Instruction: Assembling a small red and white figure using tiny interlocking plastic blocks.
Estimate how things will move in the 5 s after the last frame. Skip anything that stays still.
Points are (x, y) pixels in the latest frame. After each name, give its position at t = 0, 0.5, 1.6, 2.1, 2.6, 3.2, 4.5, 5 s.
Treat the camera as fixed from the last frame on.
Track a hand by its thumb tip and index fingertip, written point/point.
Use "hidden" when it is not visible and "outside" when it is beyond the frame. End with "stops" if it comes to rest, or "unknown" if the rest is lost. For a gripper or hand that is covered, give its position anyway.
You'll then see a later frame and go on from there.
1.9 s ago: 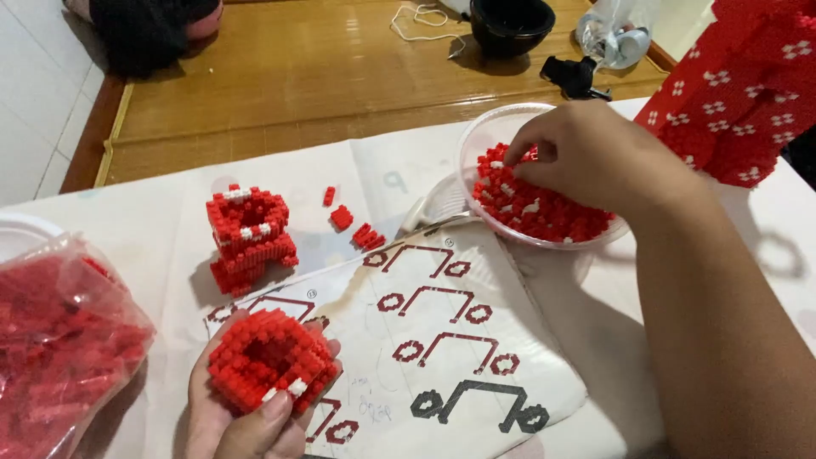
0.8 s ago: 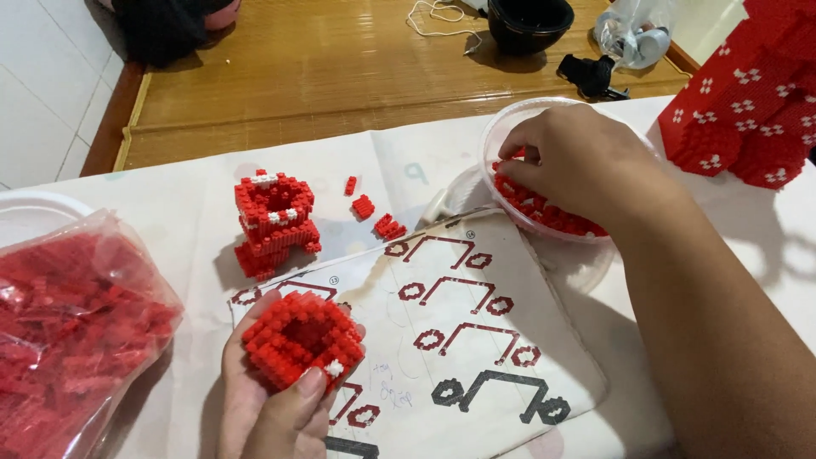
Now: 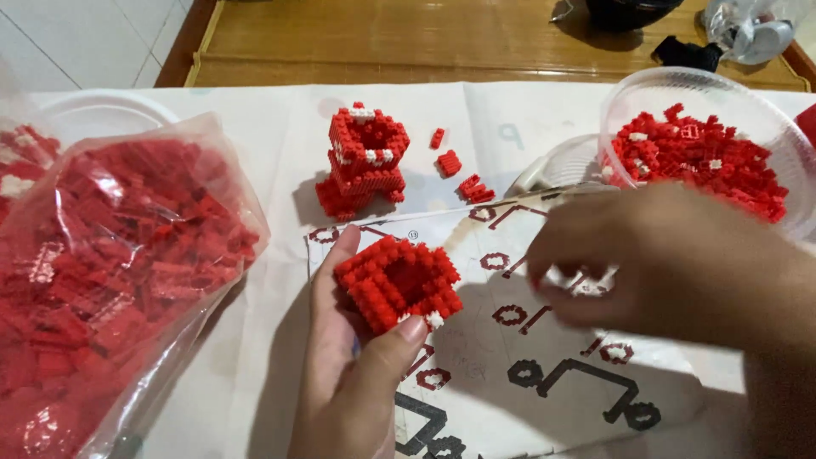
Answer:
hollow red and white block assembly: (398, 284) (403, 289) (423, 290) (424, 289) (428, 287) (420, 283) (400, 290) (400, 289)
tiny red block: hidden (508, 316) (480, 325) (481, 324) (487, 321) hidden hidden hidden
left hand: (414, 324)/(357, 231) (420, 335)/(362, 232) (443, 334)/(386, 220) (444, 332)/(389, 220) (453, 327)/(395, 221) (443, 320)/(390, 226) (441, 325)/(379, 225) (440, 318)/(377, 219)
right hand: (548, 290)/(534, 292) (518, 324)/(507, 323) (481, 333)/(484, 310) (483, 333)/(484, 308) (506, 333)/(495, 302) (493, 341)/(478, 313) (684, 119)/(689, 116) (625, 132)/(628, 121)

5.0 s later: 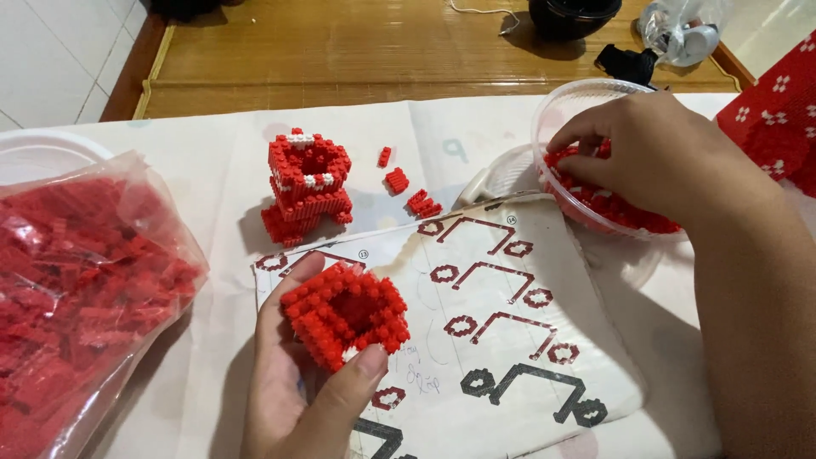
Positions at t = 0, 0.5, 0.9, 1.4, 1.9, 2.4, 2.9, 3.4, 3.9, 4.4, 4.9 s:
hollow red and white block assembly: (344, 314) (349, 310) (349, 310) (359, 307) (367, 310) (370, 311) (370, 310) (370, 308) (375, 308) (376, 307) (344, 315)
tiny red block: hidden (566, 137) (449, 314) (451, 311) (442, 334) (434, 334) (431, 334) (433, 331) (438, 329) hidden hidden
left hand: (381, 341)/(321, 244) (370, 347)/(319, 258) (368, 345)/(323, 261) (367, 350)/(336, 276) (378, 350)/(361, 271) (381, 350)/(365, 269) (386, 348)/(365, 268) (392, 345)/(365, 265) (403, 342)/(364, 267) (405, 338)/(367, 266) (385, 351)/(344, 275)
right hand: (557, 143)/(559, 133) (571, 136)/(578, 134) (450, 327)/(439, 320) (462, 316)/(451, 309) (444, 357)/(438, 312) (434, 351)/(431, 313) (436, 350)/(428, 315) (437, 333)/(429, 307) (454, 332)/(447, 306) (432, 328)/(435, 310) (463, 281)/(463, 284)

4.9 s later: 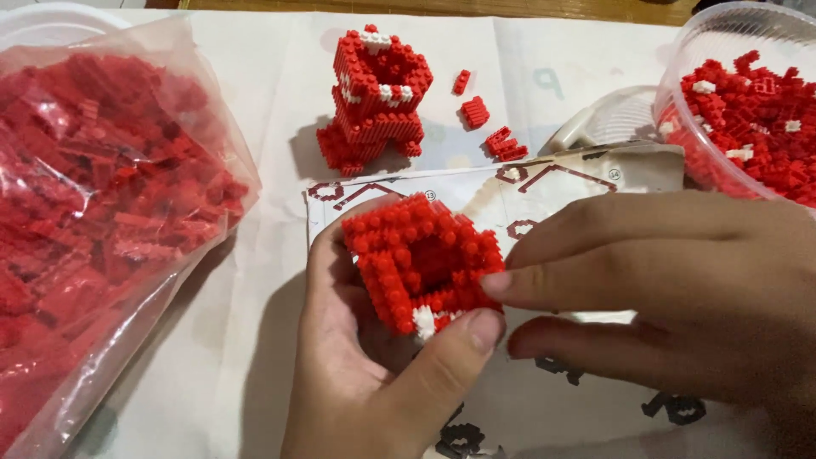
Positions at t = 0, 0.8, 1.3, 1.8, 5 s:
hollow red and white block assembly: (425, 263) (381, 247) (404, 248) (407, 247) (446, 256)
tiny red block: (513, 153) (513, 153) (502, 158) (516, 256) hidden
left hand: (485, 315)/(422, 213) (386, 282)/(366, 207) (391, 289)/(368, 211) (412, 299)/(379, 206) (458, 309)/(417, 199)
right hand: (586, 238)/(569, 243) (619, 87)/(600, 75) (516, 164)/(518, 153) (515, 270)/(561, 269) unknown

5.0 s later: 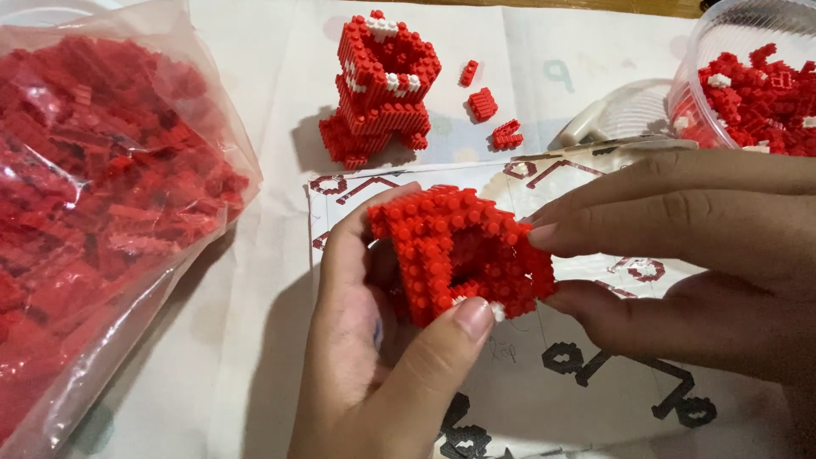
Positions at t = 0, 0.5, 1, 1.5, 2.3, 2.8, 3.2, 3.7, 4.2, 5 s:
hollow red and white block assembly: (462, 254) (460, 252) (460, 255) (447, 251) (461, 256) (462, 256) (468, 261) (461, 258) (440, 258) (440, 267)
left hand: (475, 309)/(429, 193) (483, 300)/(432, 195) (485, 304)/(437, 195) (463, 313)/(398, 182) (497, 329)/(411, 180) (492, 334)/(413, 182) (497, 332)/(423, 189) (493, 327)/(419, 189) (478, 326)/(404, 196) (488, 324)/(413, 206)

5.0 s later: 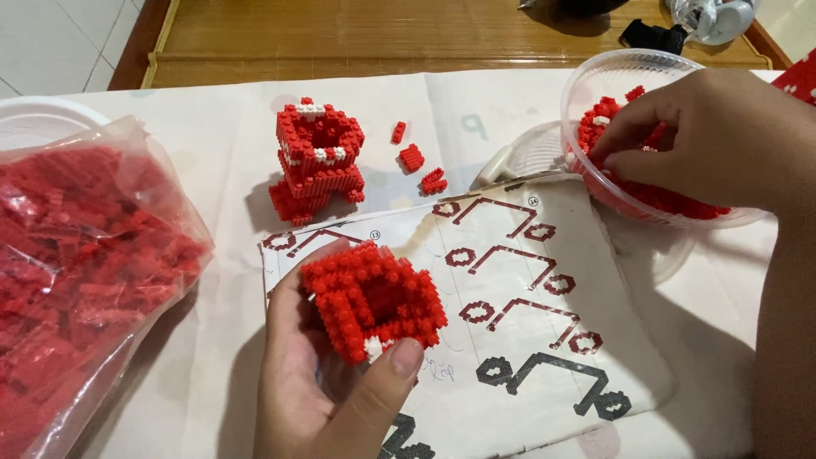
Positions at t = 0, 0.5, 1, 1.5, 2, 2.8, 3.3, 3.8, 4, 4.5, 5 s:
hollow red and white block assembly: (374, 302) (376, 301) (379, 303) (380, 302) (378, 301) (383, 305) (378, 306) (367, 298) (370, 295) (345, 280) (350, 279)
left hand: (412, 346)/(352, 252) (411, 344)/(354, 250) (415, 344)/(357, 250) (413, 347)/(358, 253) (414, 345)/(355, 253) (436, 356)/(359, 249) (432, 354)/(344, 238) (408, 351)/(324, 232) (405, 351)/(316, 220) (362, 342)/(312, 241) (343, 349)/(325, 237)
right hand: (612, 168)/(604, 167) (617, 174)/(602, 175) (659, 62)/(650, 61) (621, 113)/(625, 110) (643, 128)/(642, 115) (603, 137)/(622, 136) (486, 282)/(473, 271) (489, 288)/(462, 280) (483, 284)/(463, 281) (491, 285)/(477, 278) (492, 284)/(479, 280)

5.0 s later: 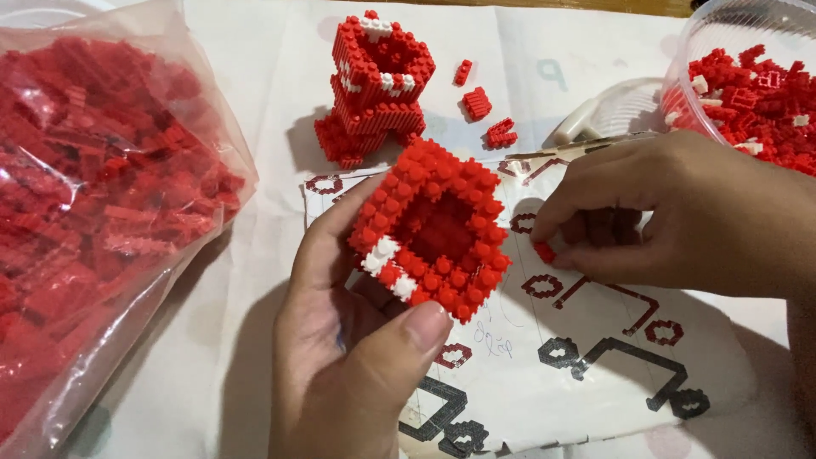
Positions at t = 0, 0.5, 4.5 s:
hollow red and white block assembly: (431, 229) (427, 238) (470, 269)
tiny red block: (544, 252) (544, 253) (522, 324)
left hand: (433, 315)/(392, 179) (437, 308)/(399, 207) (510, 327)/(474, 218)
right hand: (560, 257)/(544, 251) (559, 260)/(546, 255) (532, 338)/(518, 295)

